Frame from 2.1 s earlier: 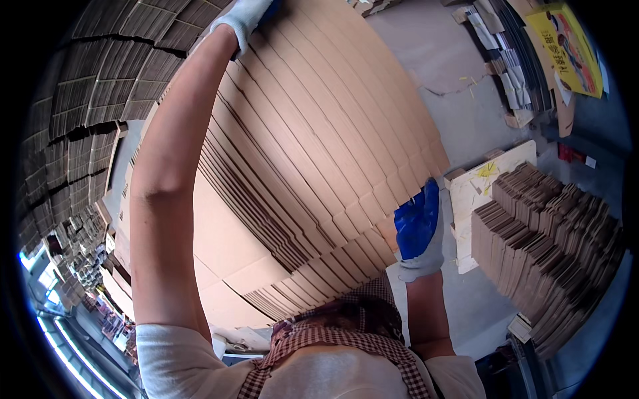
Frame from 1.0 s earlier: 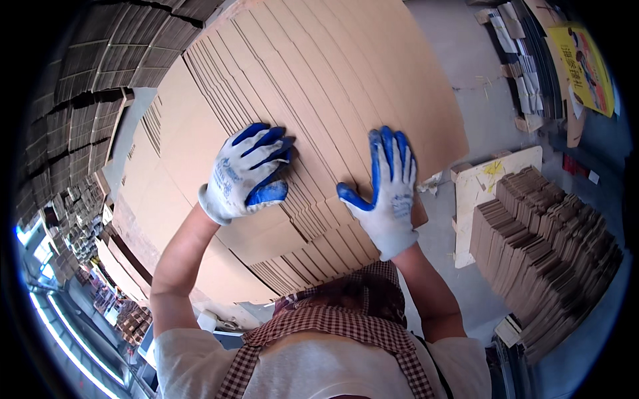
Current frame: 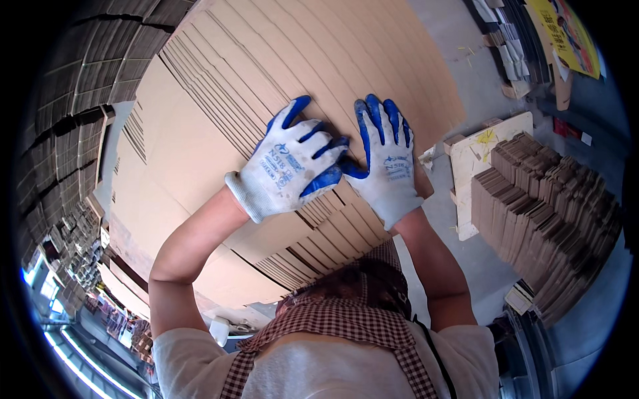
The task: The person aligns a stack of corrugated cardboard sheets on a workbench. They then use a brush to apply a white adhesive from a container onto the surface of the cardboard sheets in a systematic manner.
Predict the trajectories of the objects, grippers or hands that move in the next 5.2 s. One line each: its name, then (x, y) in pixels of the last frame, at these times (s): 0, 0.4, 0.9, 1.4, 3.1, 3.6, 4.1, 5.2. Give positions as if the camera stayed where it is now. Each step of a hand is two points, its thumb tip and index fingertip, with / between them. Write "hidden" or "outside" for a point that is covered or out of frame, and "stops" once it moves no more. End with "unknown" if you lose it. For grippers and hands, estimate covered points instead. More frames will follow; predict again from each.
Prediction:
fanned stack of brown cardboard sheets: (290, 125) (284, 128) (282, 124) (277, 127) (272, 139) (266, 139) (270, 140) (258, 159)
left hand: (332, 176)/(343, 149) (318, 151)/(331, 157) (331, 177)/(343, 169) (322, 183)/(338, 166) (291, 230)/(293, 173) (292, 240)/(290, 174) (282, 244)/(277, 182) (292, 237)/(297, 176)
right hand: (345, 160)/(360, 104) (347, 157)/(360, 103) (347, 162)/(363, 104) (346, 162)/(363, 103) (322, 178)/(337, 116) (305, 186)/(312, 126) (299, 184)/(308, 125) (309, 181)/(313, 122)

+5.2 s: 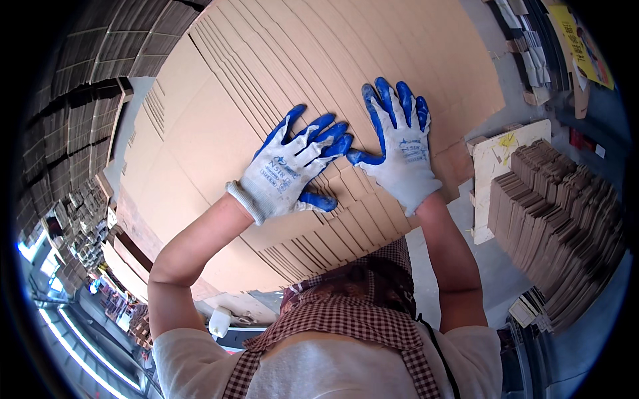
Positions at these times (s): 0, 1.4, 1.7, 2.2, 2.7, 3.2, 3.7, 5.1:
fanned stack of brown cardboard sheets: (305, 120) (301, 122) (299, 120) (320, 123) (322, 122) (327, 119) (324, 123) (307, 131)
left hand: (334, 207)/(347, 141) (335, 217)/(354, 148) (331, 214)/(351, 145) outside outside outside outside (298, 119)/(308, 81)
right hand: (354, 151)/(368, 87) (361, 141)/(370, 88) (364, 142)/(373, 89) (398, 213)/(403, 199) (385, 200)/(383, 198) (389, 200)/(389, 193) (385, 196)/(388, 198) (351, 219)/(351, 214)

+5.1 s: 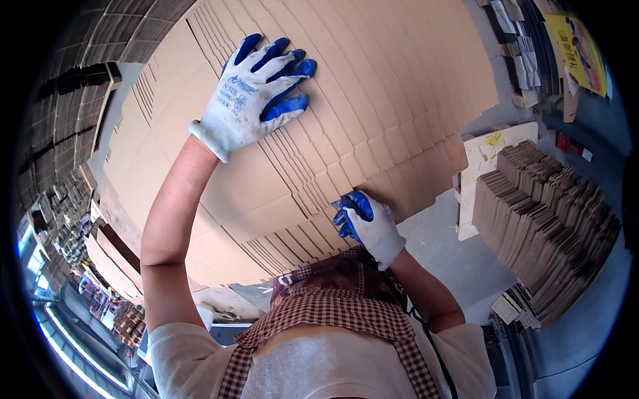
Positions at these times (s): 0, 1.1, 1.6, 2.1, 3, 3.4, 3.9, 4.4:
fanned stack of brown cardboard sheets: (305, 115) (290, 109) (283, 108) (284, 107) (281, 110) (281, 113) (279, 110) (270, 110)
left hand: (298, 101)/(310, 65) (306, 189)/(313, 119) (301, 193)/(306, 124) (295, 197)/(302, 127) (286, 200)/(288, 133) (283, 170)/(306, 150) (282, 169)/(294, 163) (287, 213)/(288, 199)
right hand: (345, 207)/(344, 202) (336, 156)/(345, 116) (336, 155)/(343, 112) (334, 156)/(343, 110) (311, 163)/(328, 108) stops

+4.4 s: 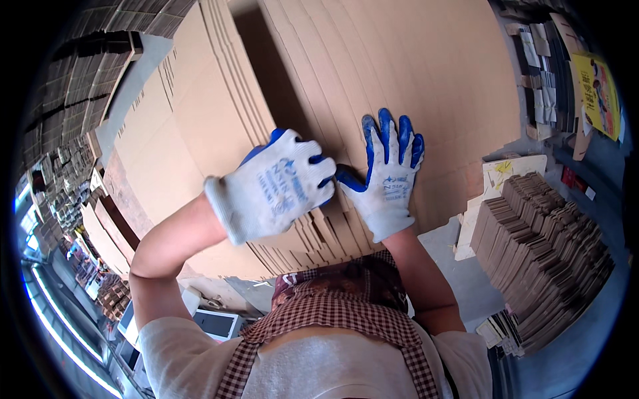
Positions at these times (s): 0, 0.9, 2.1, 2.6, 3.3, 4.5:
fanned stack of brown cardboard sheets: (312, 110) (315, 108) (311, 111) (312, 112) (309, 113) (294, 121)
left hand: (316, 215)/(318, 201) (307, 188)/(312, 175) (313, 171)/(322, 168) (320, 178)/(340, 161) (314, 190)/(326, 159) (295, 212)/(304, 159)

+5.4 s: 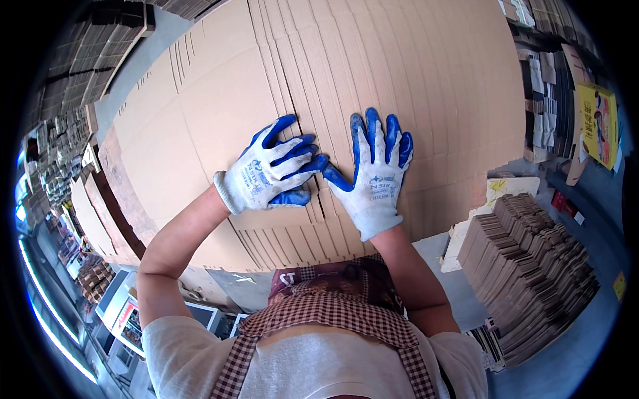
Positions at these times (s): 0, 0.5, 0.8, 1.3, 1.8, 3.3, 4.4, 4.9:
left hand: (307, 201)/(324, 166) (316, 194)/(329, 160) (312, 195)/(323, 158) (304, 195)/(315, 150) (291, 184)/(300, 138) (276, 178)/(268, 124) outside outside

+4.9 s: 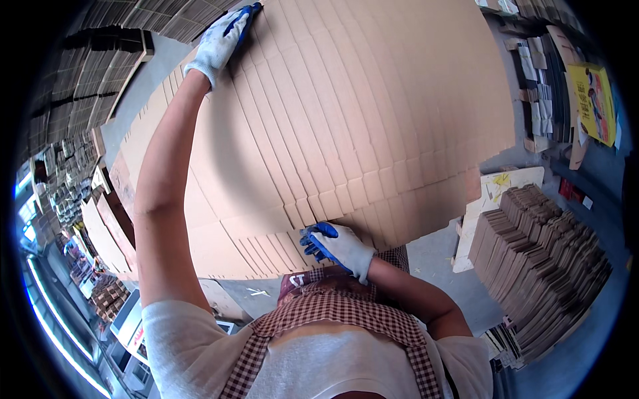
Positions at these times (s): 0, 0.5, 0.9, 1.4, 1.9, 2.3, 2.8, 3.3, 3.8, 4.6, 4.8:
left hand: (243, 22)/(242, 12) (256, 28)/(255, 7) (282, 185)/(290, 128) (295, 193)/(301, 142) (291, 192)/(296, 142) (285, 188)/(286, 141) (285, 185)/(283, 140) (334, 212)/(347, 173) (348, 201)/(358, 164) (359, 201)/(377, 156) (357, 199)/(375, 155)
right hand: (310, 233)/(303, 232) (316, 233)/(314, 231) (323, 210)/(317, 186) (328, 199)/(324, 181) (324, 201)/(321, 179) (312, 204)/(305, 179) (307, 209)/(306, 181) (393, 238)/(396, 217) (384, 208)/(380, 194) (375, 185)/(366, 196) (375, 184)/(364, 196)

